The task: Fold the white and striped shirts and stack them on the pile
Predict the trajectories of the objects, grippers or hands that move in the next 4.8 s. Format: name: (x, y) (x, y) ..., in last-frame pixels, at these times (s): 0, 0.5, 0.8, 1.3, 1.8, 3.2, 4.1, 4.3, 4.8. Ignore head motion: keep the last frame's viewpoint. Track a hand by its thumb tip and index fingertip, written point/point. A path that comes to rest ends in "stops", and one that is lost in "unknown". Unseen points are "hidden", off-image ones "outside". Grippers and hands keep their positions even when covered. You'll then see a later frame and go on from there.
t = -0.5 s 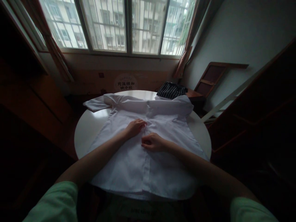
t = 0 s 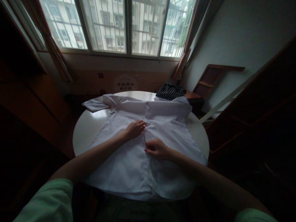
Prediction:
white button-up shirt: (145, 144) (146, 145) (147, 145) (147, 144) (147, 141) (147, 133) stops
left hand: (144, 128)/(146, 127) (147, 150)/(147, 151) (145, 157)/(146, 153) (145, 156)/(145, 154) (146, 145)/(145, 144) (149, 127)/(146, 127) (150, 128)/(147, 128) (149, 129)/(147, 128) (148, 129)/(147, 128)
right hand: (146, 151)/(152, 153) (151, 154)/(151, 151) (150, 155)/(149, 149) (154, 153)/(151, 149) (150, 145)/(150, 141) (148, 127)/(151, 128) (149, 127)/(150, 128) stops

